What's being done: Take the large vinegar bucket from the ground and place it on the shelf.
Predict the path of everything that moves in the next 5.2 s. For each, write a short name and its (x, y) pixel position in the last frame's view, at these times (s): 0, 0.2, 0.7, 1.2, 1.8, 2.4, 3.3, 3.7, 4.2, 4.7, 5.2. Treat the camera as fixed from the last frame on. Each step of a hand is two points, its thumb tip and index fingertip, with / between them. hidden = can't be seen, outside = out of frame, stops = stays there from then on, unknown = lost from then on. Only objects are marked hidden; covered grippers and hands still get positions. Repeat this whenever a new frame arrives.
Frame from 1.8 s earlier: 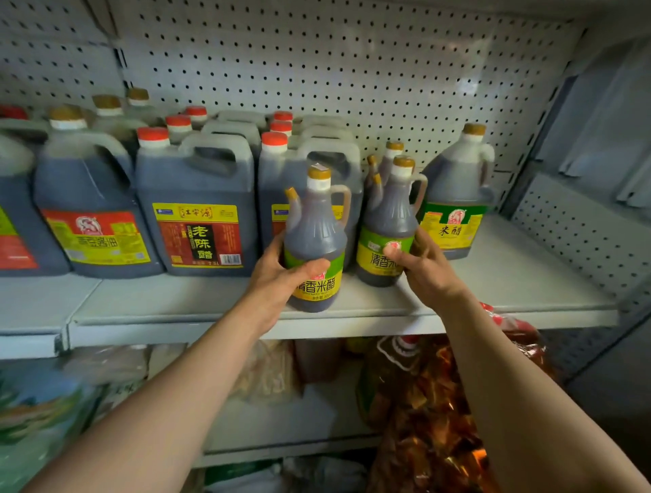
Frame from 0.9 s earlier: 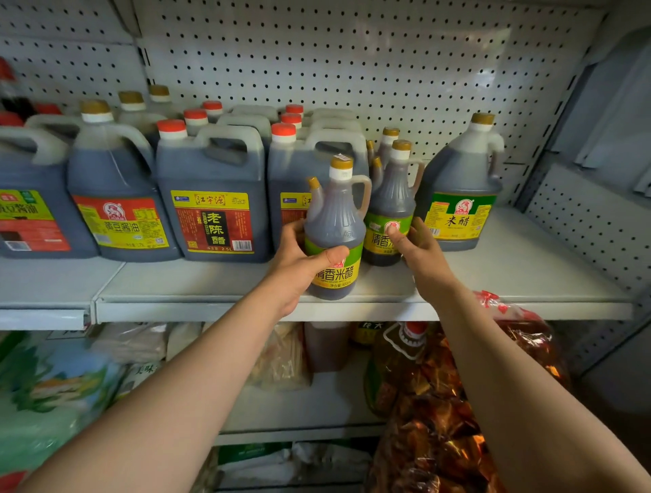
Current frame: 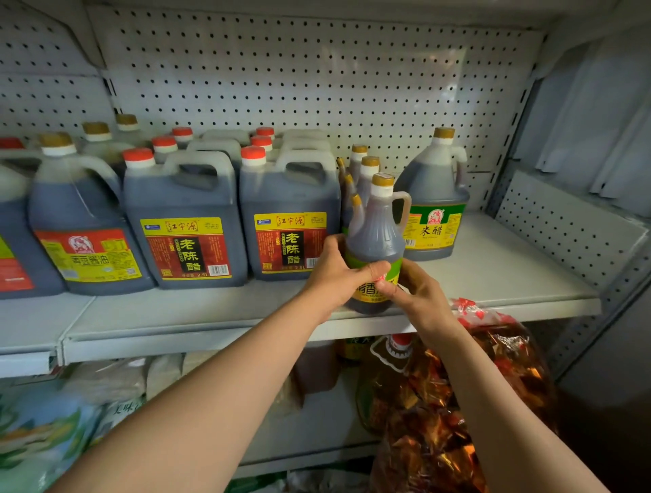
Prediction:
small spouted vinegar bottle: (374, 249) (375, 251) (373, 248) (369, 235) (366, 227) (366, 224) (372, 212) stops
left hand: (387, 263)/(351, 233) (391, 228)/(359, 165) (394, 226)/(389, 171) (386, 214)/(380, 162) (383, 203)/(375, 155) (384, 203)/(377, 153) (207, 424)/(216, 369) outside outside outside outside
right hand: (378, 282)/(379, 260) (378, 286)/(381, 261) (373, 282)/(381, 259) (370, 267)/(376, 245) (365, 256)/(370, 238) (362, 255)/(371, 240) (256, 440)/(298, 394) outside outside outside outside

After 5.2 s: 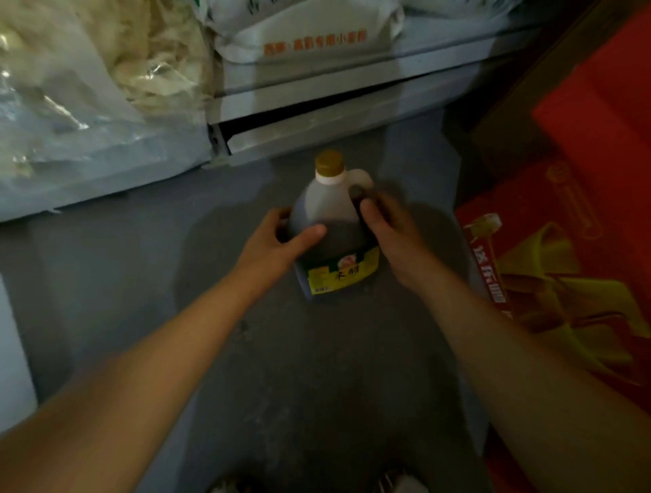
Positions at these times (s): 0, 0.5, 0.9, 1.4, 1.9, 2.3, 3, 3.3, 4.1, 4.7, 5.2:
large rice vinegar jug with green and yellow label: (334, 232) (337, 216) (319, 241) (326, 303) hidden hidden hidden hidden hidden hidden hidden
left hand: (327, 226)/(302, 213) (331, 227)/(306, 196) (305, 236)/(289, 230) (308, 292)/(292, 289) unknown
right hand: (357, 204)/(353, 201) (350, 242)/(363, 211) (330, 249)/(341, 234) (349, 308)/(354, 291) unknown

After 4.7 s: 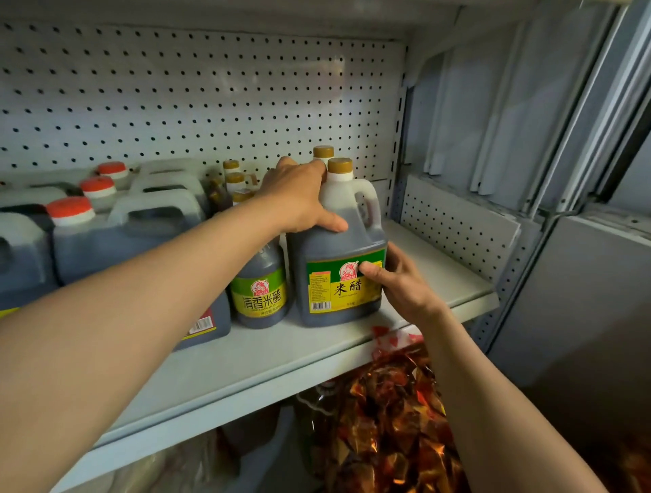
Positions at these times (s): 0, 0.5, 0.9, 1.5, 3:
large rice vinegar jug with green and yellow label: (339, 249) (339, 249) (335, 246) (331, 242) (318, 234)
left hand: (349, 227)/(321, 184) (350, 229)/(322, 184) (346, 225)/(319, 184) (340, 232)/(310, 166) (329, 218)/(314, 150)
right hand: (358, 262)/(356, 244) (360, 267)/(352, 240) (356, 263)/(348, 236) (341, 274)/(344, 246) (335, 257)/(332, 239)

